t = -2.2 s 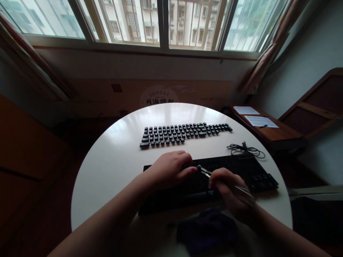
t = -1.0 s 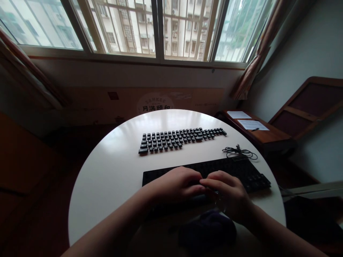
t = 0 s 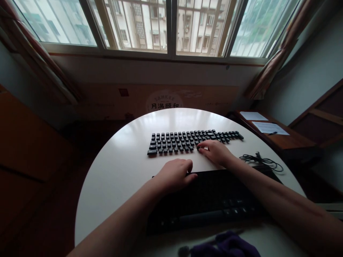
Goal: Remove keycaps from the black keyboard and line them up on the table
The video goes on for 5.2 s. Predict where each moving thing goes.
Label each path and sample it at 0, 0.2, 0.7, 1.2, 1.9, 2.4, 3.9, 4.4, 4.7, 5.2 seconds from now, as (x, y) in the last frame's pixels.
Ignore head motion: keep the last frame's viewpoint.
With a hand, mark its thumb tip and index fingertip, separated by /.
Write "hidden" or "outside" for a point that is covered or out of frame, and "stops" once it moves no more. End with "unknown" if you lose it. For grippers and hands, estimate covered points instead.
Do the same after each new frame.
metal keycap puller with black handle: hidden hidden hidden hidden (267, 167) (262, 196) (252, 199) (254, 198) (255, 195) (238, 204)
small black keycap: hidden hidden hidden hidden hidden hidden hidden hidden (228, 193) (215, 185)
left hand: (196, 177)/(189, 176) (196, 177)/(188, 176) (195, 176)/(189, 176) (195, 177)/(189, 176) (196, 177)/(189, 175) (195, 176)/(187, 174) (195, 175)/(189, 174) (196, 174)/(188, 174) (196, 176)/(191, 174) (218, 193)/(210, 197)
right hand: (200, 150)/(197, 148) (199, 150)/(196, 146) (199, 150)/(196, 148) (200, 149)/(197, 148) (254, 159)/(231, 154) (266, 182)/(251, 192) (241, 197)/(246, 211) (243, 193)/(247, 204) (249, 191)/(252, 202) (249, 219)/(240, 222)

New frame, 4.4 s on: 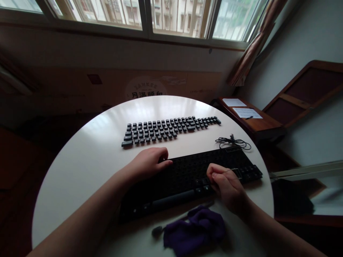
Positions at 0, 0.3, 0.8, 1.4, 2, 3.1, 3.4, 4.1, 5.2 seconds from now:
metal keycap puller with black handle: (221, 176) (221, 174) (203, 185) (213, 213) (203, 121) hidden hidden hidden (227, 169)
small black keycap: hidden (198, 176) (185, 171) (185, 144) (185, 121) (180, 136) stops
left hand: (171, 162)/(165, 162) (172, 164)/(167, 163) (188, 177)/(181, 181) (198, 195)/(190, 200) (172, 151)/(172, 162) (176, 169)/(169, 174) stops
right hand: (212, 174)/(215, 183) (216, 171)/(218, 180) (210, 196)/(203, 200) (203, 195)/(194, 190) (184, 126)/(184, 121) (182, 136)/(181, 135) (181, 137)/(180, 136) (186, 116)/(181, 117) (215, 164)/(219, 175)

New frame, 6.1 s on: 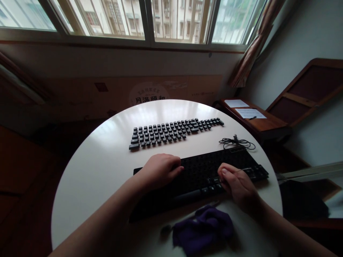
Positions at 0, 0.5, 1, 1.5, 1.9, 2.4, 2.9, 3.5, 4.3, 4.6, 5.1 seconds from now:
metal keycap puller with black handle: (229, 176) (227, 173) (210, 183) (222, 174) (207, 187) (193, 160) hidden hidden hidden hidden hidden
small black keycap: hidden (204, 163) (196, 172) (190, 164) (195, 171) (181, 155) (192, 133) (190, 138) (189, 136) stops
left hand: (181, 169)/(175, 173) (189, 171)/(181, 174) (196, 179)/(192, 178) (190, 171)/(188, 175) (194, 178)/(191, 181) (184, 160)/(189, 160) (189, 175)/(189, 174) (187, 180)/(189, 176) (187, 180)/(188, 178) (186, 180)/(187, 178) (184, 175)/(186, 171)
right hand: (220, 168)/(224, 182) (227, 172)/(222, 178) (215, 199)/(207, 199) (230, 192)/(219, 186) (208, 181)/(196, 172) (187, 159)/(179, 157) (195, 135)/(192, 133) (193, 139)/(190, 137) (193, 137)/(189, 136) (194, 136)/(189, 136) unknown

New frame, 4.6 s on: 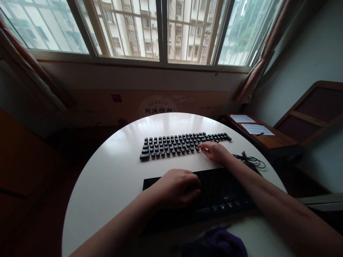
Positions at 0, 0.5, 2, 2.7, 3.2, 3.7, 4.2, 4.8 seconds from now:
metal keycap puller with black handle: hidden hidden (244, 188) (247, 191) (243, 195) (228, 189) (228, 170) (217, 150)
long black keycap: hidden hidden hidden hidden (219, 186) (203, 178) (203, 174) (196, 163)
left hand: (197, 194)/(198, 192) (194, 189)/(196, 184) (192, 190)/(199, 181) (193, 191)/(200, 180) (201, 197)/(202, 180) (200, 183)/(194, 182) (199, 177)/(192, 178) (192, 166)/(186, 173)

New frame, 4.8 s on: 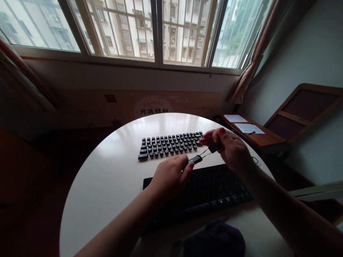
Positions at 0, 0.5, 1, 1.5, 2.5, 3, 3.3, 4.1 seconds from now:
metal keycap puller with black handle: (215, 147) (215, 150) (205, 163) hidden hidden hidden hidden (263, 126)
long black keycap: (195, 160) (193, 162) (191, 162) (197, 149) (202, 146) stops
left hand: (192, 163)/(185, 170) (190, 166)/(183, 173) (188, 165)/(184, 170) (188, 166)/(182, 171) (187, 174)/(185, 176) stops
right hand: (219, 128)/(215, 143) (221, 132)/(215, 143) (193, 165)/(188, 160) (199, 152)/(195, 147) (205, 148)/(204, 146) (204, 146)/(202, 146) (203, 146)/(201, 146) (273, 115)/(249, 115)

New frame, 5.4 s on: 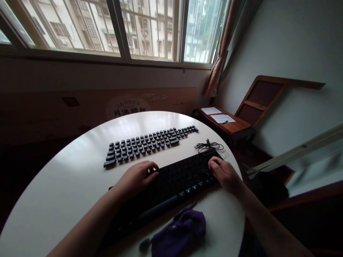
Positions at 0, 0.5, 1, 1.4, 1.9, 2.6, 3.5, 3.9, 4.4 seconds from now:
metal keycap puller with black handle: (217, 163) (217, 169) (224, 163) (171, 169) (175, 161) (170, 169) hidden hidden hidden
small black keycap: hidden (203, 171) (205, 161) (148, 162) (144, 159) (160, 162) (184, 142) (182, 142) (182, 138)
left hand: (157, 174)/(158, 173) (156, 173)/(158, 172) (158, 171)/(159, 168) (151, 166)/(152, 165) (144, 161)/(145, 167) (159, 168)/(162, 168) (163, 188)/(163, 173) stops
right hand: (211, 162)/(211, 169) (211, 167)/(210, 174) (219, 159)/(215, 163) (165, 175)/(158, 175) (167, 164)/(167, 165) (166, 161)/(160, 160) (186, 144)/(185, 142) (185, 142)/(182, 141) (185, 140)/(182, 137)

